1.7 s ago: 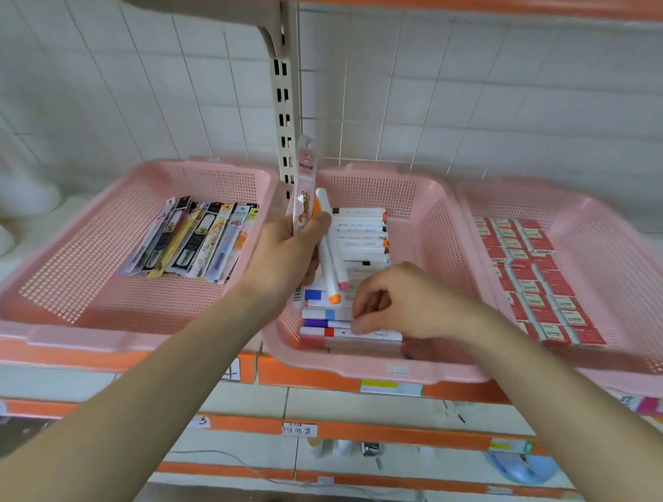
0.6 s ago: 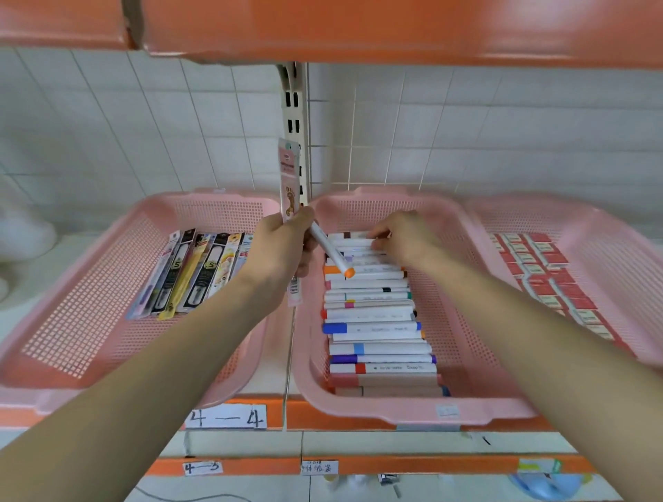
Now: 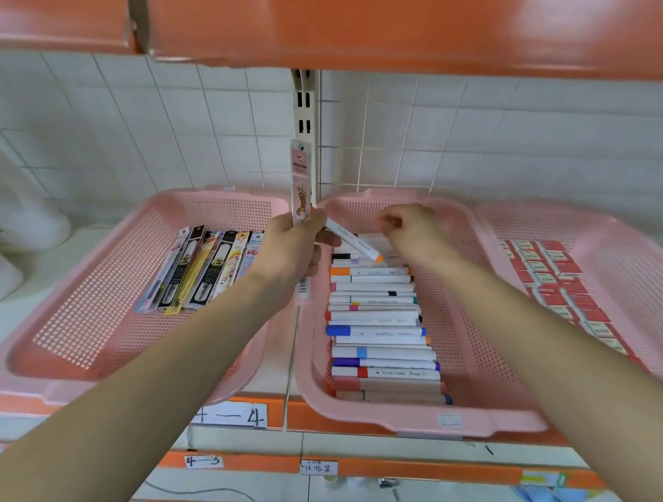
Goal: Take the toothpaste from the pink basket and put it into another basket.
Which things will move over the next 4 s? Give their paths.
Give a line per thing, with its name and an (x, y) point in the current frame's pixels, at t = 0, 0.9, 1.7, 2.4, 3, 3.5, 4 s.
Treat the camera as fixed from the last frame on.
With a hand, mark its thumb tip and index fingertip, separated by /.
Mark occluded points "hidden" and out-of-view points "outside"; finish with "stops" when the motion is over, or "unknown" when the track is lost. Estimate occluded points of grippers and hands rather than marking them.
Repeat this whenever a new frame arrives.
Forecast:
white marker with orange end: (351, 239) (371, 286) hidden hidden hidden hidden hidden
pale pink cartoon refill pack: (301, 210) (320, 261) (336, 281) (268, 253) (208, 264) (208, 272) (208, 272)
white barcode refill pack: hidden hidden (316, 238) (195, 257) (148, 245) (154, 245) (185, 239)
light blue refill pack: hidden hidden hidden hidden hidden (144, 221) (157, 245)
left hand: (318, 214)/(331, 230) (321, 236)/(342, 259) (337, 246)/(344, 236) (193, 239)/(208, 258) (145, 228)/(164, 230) (155, 232)/(167, 231) (148, 234)/(165, 234)
right hand: (382, 221)/(372, 222) (396, 282)/(391, 271) (338, 285)/(342, 287) (247, 239)/(260, 247) (209, 268)/(204, 258) (172, 233)/(168, 241) (188, 233)/(189, 233)

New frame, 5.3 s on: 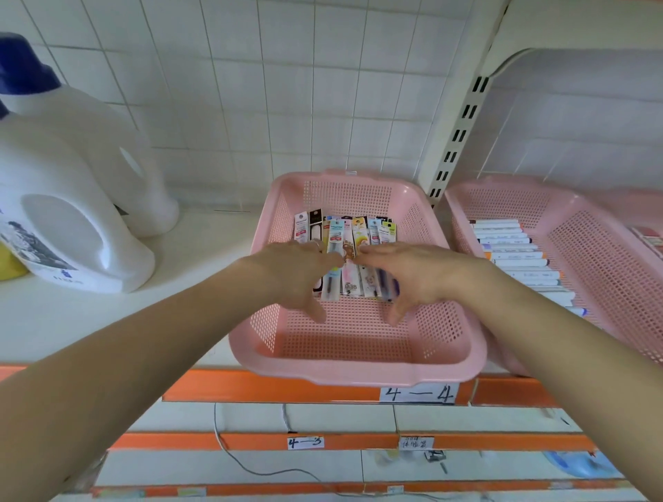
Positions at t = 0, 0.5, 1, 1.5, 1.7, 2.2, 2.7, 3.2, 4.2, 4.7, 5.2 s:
left hand: (324, 319)/(339, 261) (325, 309)/(335, 254) (330, 298)/(330, 255) (345, 294)/(328, 248) (368, 260)/(347, 231) (563, 261)/(517, 229) outside/(660, 257) outside outside outside outside
right hand: (389, 324)/(352, 254) (393, 311)/(350, 248) (372, 300)/(347, 250) (365, 284)/(354, 240) (402, 259)/(392, 220) (593, 268)/(572, 229) outside outside outside outside outside

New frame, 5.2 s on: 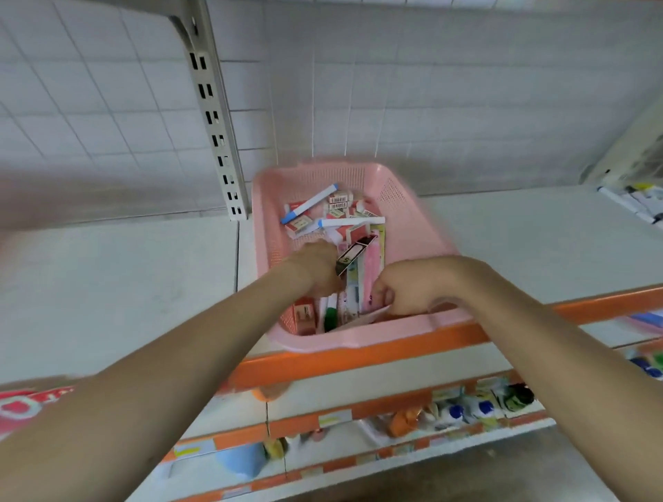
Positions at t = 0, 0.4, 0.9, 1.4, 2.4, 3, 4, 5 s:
black refill pack: (352, 255) (353, 256) (288, 155) (188, 152) outside outside outside outside
white marker with green cap: (331, 307) (331, 307) (308, 239) (204, 235) outside outside outside outside
white marker with pink band: hidden hidden (302, 260) (213, 284) outside outside outside outside
white marker with orange band: hidden hidden (382, 244) (230, 206) outside outside outside outside
plain white marker: (363, 319) (363, 313) (387, 219) (247, 174) outside outside outside hidden
red and white eraser: hidden hidden (387, 235) hidden hidden outside outside outside
left hand: (344, 285)/(330, 265) (354, 282)/(338, 285) (311, 193)/(308, 197) (237, 184)/(220, 214) outside outside outside outside
right hand: (386, 312)/(375, 313) (384, 313)/(376, 323) (389, 241)/(389, 248) (234, 195)/(228, 207) outside outside outside outside

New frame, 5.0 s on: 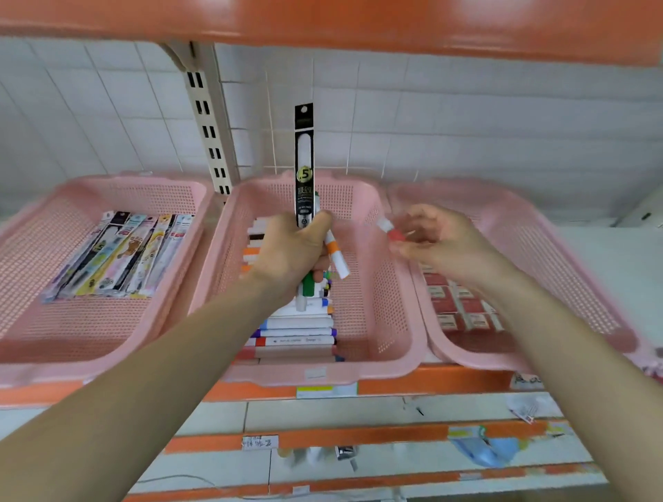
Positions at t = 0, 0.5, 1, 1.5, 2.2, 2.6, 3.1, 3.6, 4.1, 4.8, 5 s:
black refill pack: (305, 171) (339, 180) (296, 174) (231, 201) (226, 211) (146, 247) (116, 285) (119, 277) stops
white marker with green cap: (312, 248) (347, 261) (303, 273) (219, 285) (164, 276) (18, 264) (20, 263) (148, 245) (270, 270) (239, 279) (239, 279)
white marker with pink band: (301, 290) (297, 292) (293, 294) (216, 307) (159, 314) (27, 297) (19, 299) (136, 272) (187, 266) (250, 255) (255, 255)
white marker with orange band: (334, 249) (369, 258) (327, 250) (295, 255) hidden hidden (286, 259) stops
red and white eraser: (391, 231) (439, 274) hidden hidden hidden hidden hidden hidden hidden hidden hidden
left hand: (327, 219)/(317, 239) (368, 224)/(356, 248) (323, 216)/(322, 250) (215, 233)/(223, 250) (166, 236)/(171, 256) (6, 239)/(22, 251) (11, 234)/(25, 249) (148, 226)/(150, 240) (190, 221)/(186, 235) (223, 224)/(226, 237) (224, 223)/(233, 239)
right hand: (387, 252)/(389, 231) (441, 294)/(429, 268) (327, 258)/(322, 247) (309, 254)/(306, 244) (214, 216)/(208, 226) (131, 242)/(136, 256) (77, 247)/(72, 262) (152, 250)/(147, 256) (290, 268)/(291, 262) (255, 257)/(242, 259) (257, 262)/(244, 259)

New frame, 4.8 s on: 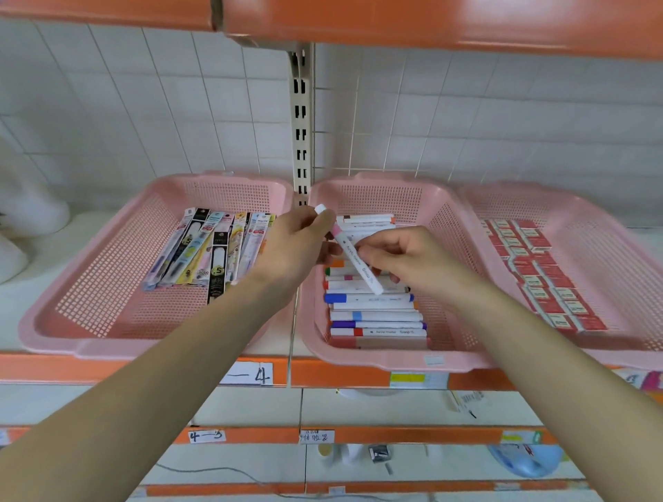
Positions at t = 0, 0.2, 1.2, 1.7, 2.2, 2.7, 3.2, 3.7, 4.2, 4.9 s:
white marker with pink band: (349, 249) (353, 250) (364, 292) hidden hidden hidden hidden hidden hidden hidden
left hand: (330, 220)/(334, 232) (330, 219)/(337, 234) (336, 268)/(332, 240) (459, 293)/(429, 248) outside outside outside outside outside outside
right hand: (361, 251)/(351, 252) (363, 255)/(355, 252) (379, 285)/(381, 269) (506, 297)/(497, 250) outside outside outside outside outside outside

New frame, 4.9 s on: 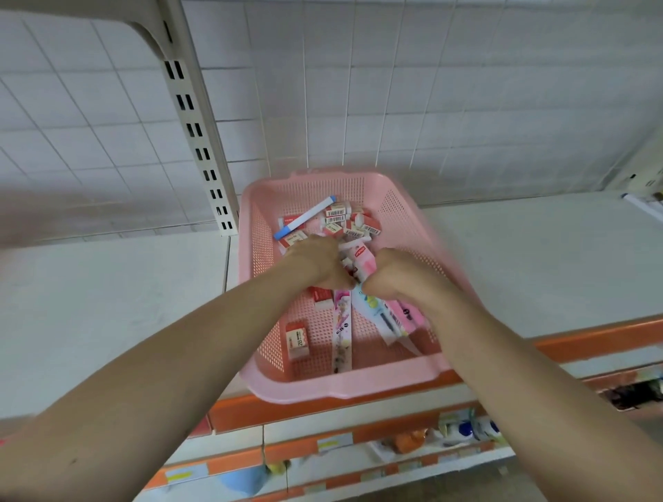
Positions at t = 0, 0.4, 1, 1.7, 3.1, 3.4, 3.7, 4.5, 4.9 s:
bright pink refill pack: (388, 288) (386, 267) (367, 234) (358, 211) outside outside outside outside outside
yellow-green barcode refill pack: hidden (376, 275) (349, 238) (340, 213) outside outside outside outside hidden
white marker with light blue band: (347, 245) (339, 226) (313, 201) (302, 192) outside outside outside outside hidden
red and white eraser: hidden (325, 283) (329, 239) (320, 244) hidden hidden hidden hidden hidden
left hand: (353, 283)/(338, 246) (345, 269)/(332, 259) (344, 232)/(345, 223) (336, 234)/(347, 219) outside outside outside outside unknown
right hand: (371, 285)/(371, 281) (376, 270)/(376, 267) (342, 221)/(338, 221) (337, 198)/(328, 204) outside outside outside outside outside

